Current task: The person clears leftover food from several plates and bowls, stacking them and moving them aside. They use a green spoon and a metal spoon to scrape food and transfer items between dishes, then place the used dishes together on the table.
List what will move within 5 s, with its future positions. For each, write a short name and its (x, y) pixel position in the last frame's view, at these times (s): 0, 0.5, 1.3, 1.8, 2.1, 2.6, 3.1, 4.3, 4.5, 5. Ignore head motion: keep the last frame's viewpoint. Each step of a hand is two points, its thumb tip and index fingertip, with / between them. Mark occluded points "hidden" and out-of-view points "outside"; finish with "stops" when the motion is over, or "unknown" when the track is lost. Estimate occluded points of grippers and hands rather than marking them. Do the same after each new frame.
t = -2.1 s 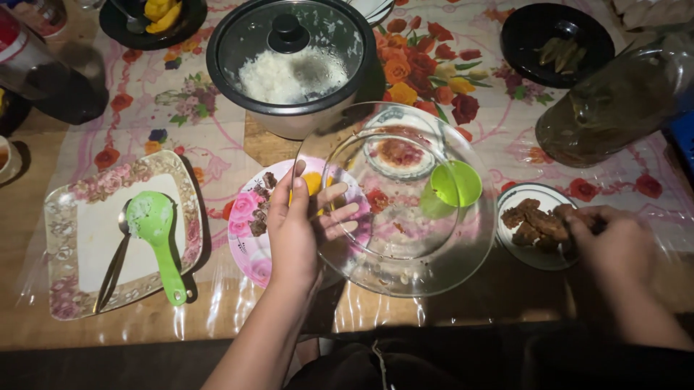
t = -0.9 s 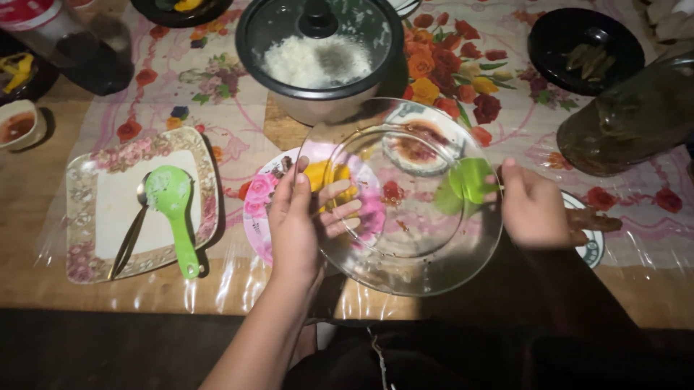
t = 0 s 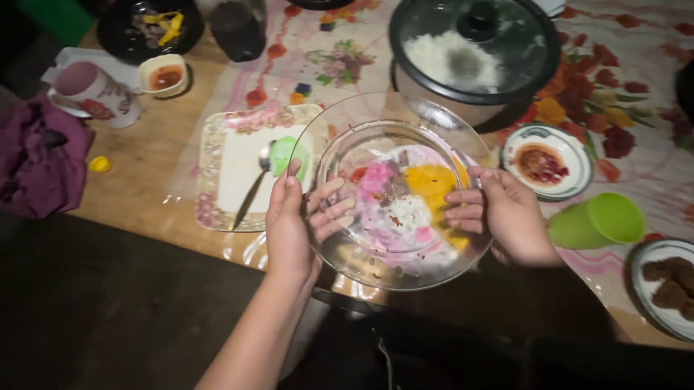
clear glass plate: (393, 191) (299, 184) (263, 159) (222, 139) (192, 124) (176, 118) (167, 124) (219, 164) (221, 164) (233, 168)
green plastic rice spoon: (288, 171) (288, 171) (288, 171) (287, 174) (295, 172) (304, 166) (291, 165) (280, 156) (274, 159) (268, 164)
metal spoon: (255, 186) (255, 186) (258, 175) (260, 168) (276, 166) (291, 166) (283, 161) hidden hidden hidden
left hand: (290, 180)/(299, 164) (156, 188)/(169, 170) (130, 170)/(146, 153) (83, 140)/(99, 125) (47, 110)/(68, 98) (30, 85)/(57, 78) (23, 87)/(54, 80) (111, 126)/(134, 120) (114, 129)/(138, 125) (138, 134)/(160, 139)
right hand: (487, 173)/(471, 172) (391, 160)/(363, 165) (289, 176)/(293, 167) (256, 146)/(259, 144) (259, 145)/(263, 141) (273, 162)/(283, 152) (249, 170)/(262, 160) (240, 165)/(254, 132) (235, 171)/(249, 138) (238, 176)/(249, 143)

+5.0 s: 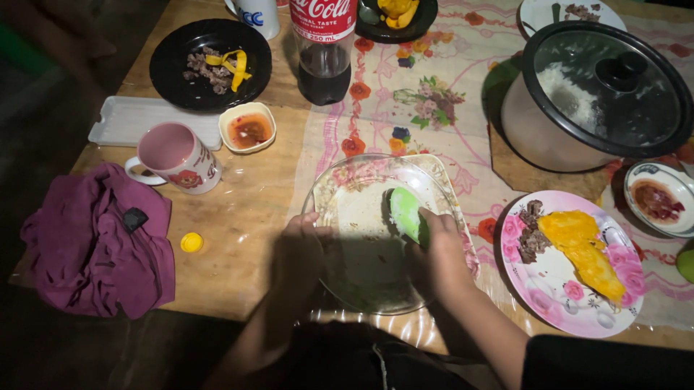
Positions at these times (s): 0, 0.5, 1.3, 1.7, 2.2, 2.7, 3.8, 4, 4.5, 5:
green plastic rice spoon: (412, 224) (407, 222) (400, 216) (406, 216) (409, 216) (408, 219) (414, 233) stops
small cream sauce bowl: (247, 128) (247, 128) (247, 128) (254, 124) (257, 125) (268, 128) (476, 199) (528, 215) (647, 260) outside
left hand: (311, 216)/(324, 216) (317, 224)/(317, 228) (288, 187)/(286, 182) (262, 138)/(229, 142) (261, 130)/(254, 135) (267, 138)/(253, 133) (477, 218)/(450, 187) (541, 234)/(509, 198) (659, 279)/(620, 232) outside
right hand: (415, 249)/(423, 212) (406, 242)/(417, 210) (405, 219)/(406, 211) (420, 221)/(418, 201) (427, 214)/(428, 190) (426, 207)/(428, 182) (490, 247)/(527, 191) (535, 266)/(590, 204) (637, 303)/outside (661, 292)/outside

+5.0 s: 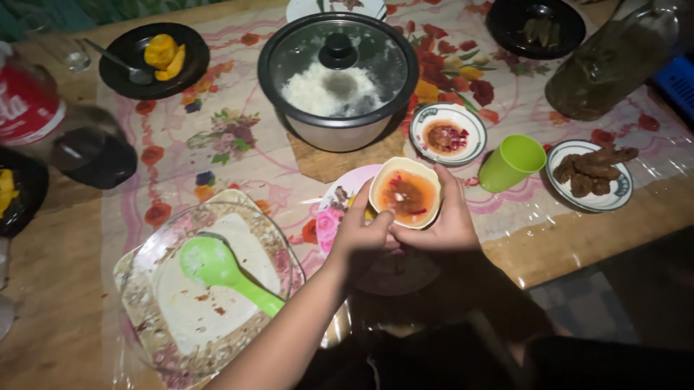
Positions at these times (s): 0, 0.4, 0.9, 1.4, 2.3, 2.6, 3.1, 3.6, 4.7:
small cream sauce bowl: (406, 194) (421, 167) (446, 134) (451, 112) (456, 116) (457, 113) (449, 104) (451, 99) (399, 117)
left hand: (396, 204)/(381, 176) (410, 160)/(389, 152) (339, 155)/(342, 164) (327, 148)/(331, 156) (322, 153)/(328, 164) (321, 155)/(327, 165) (320, 156)/(328, 165) (318, 161)/(324, 170) (259, 208)/(263, 208)
right hand: (384, 233)/(430, 166) (410, 194)/(448, 143) (433, 152)/(477, 121) (433, 131)/(471, 95) (440, 144)/(479, 93) (442, 142)/(479, 90) (452, 132)/(462, 73) (469, 124)/(453, 75) (382, 151)/(428, 88)

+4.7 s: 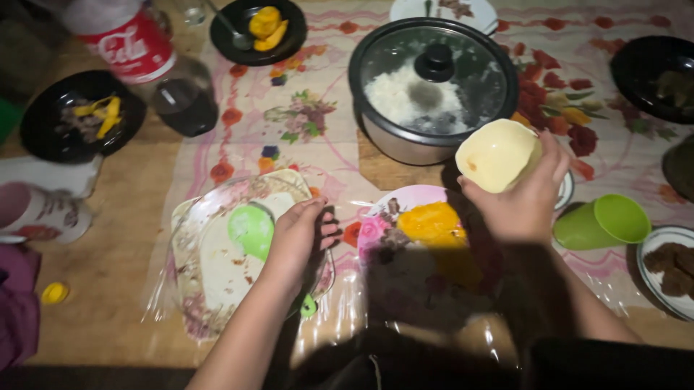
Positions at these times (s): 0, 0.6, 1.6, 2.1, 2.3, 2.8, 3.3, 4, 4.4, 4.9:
small cream sauce bowl: (499, 156) (391, 173) (298, 206) (285, 214) (282, 215) (277, 215) (253, 212) (279, 223) stops
pink floral mug: (41, 214) (41, 214) (41, 214) (41, 214) (41, 214) (41, 214) (41, 214) (35, 200) (46, 203) (61, 200)
left hand: (322, 202)/(326, 203) (216, 256)/(225, 251) (111, 306)/(128, 297) (79, 306)/(100, 295) (71, 304)/(93, 293) (73, 295)/(92, 286) outside outside outside outside
right hand: (466, 184)/(545, 134) (355, 222)/(402, 158) (252, 266)/(281, 191) (237, 266)/(260, 199) (236, 264)/(259, 198) (226, 267)/(258, 198) (163, 239)/(193, 173) (104, 203)/(124, 149) (97, 192)/(119, 143) (121, 192)/(140, 142)

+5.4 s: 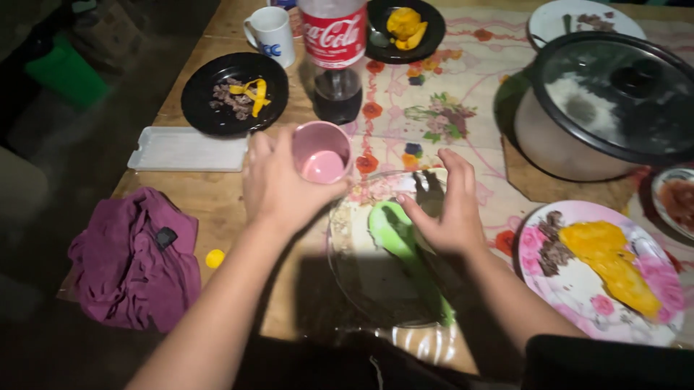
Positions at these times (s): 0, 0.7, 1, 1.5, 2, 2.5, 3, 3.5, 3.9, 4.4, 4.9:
pink floral mug: (322, 155) (548, 224) (643, 256) outside outside outside outside outside stops
left hand: (351, 190)/(297, 134) (671, 310)/(602, 214) outside outside outside outside outside outside outside outside (626, 304)/(571, 230)
right hand: (401, 200)/(441, 152) (666, 301)/outside outside outside outside outside outside outside outside outside (693, 307)/outside

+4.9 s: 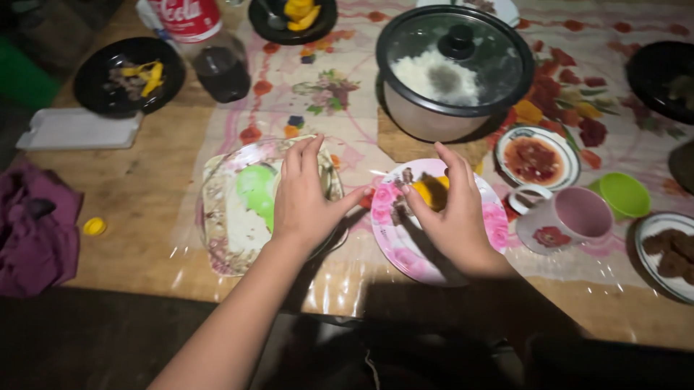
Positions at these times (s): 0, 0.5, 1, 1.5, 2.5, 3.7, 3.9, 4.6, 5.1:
black plate with food scraps: (128, 76) (128, 76) (128, 76) (128, 76) (143, 74) (155, 83) (154, 82) (168, 108) (225, 121)
left hand: (365, 194)/(320, 135) (321, 191)/(265, 141) (241, 167)/(184, 124) (146, 120)/(101, 82) (102, 86)/(62, 79) (80, 82)/(78, 82) (68, 81)/(65, 77) (42, 119)/(46, 111) (76, 127)/(88, 115)
right hand: (409, 191)/(438, 143) (360, 184)/(381, 136) (281, 158)/(296, 111) (194, 119)/(204, 77) (134, 75)/(146, 47) (128, 74)/(135, 46) (125, 76)/(132, 50) (139, 92)/(158, 82) (202, 112)/(220, 114)

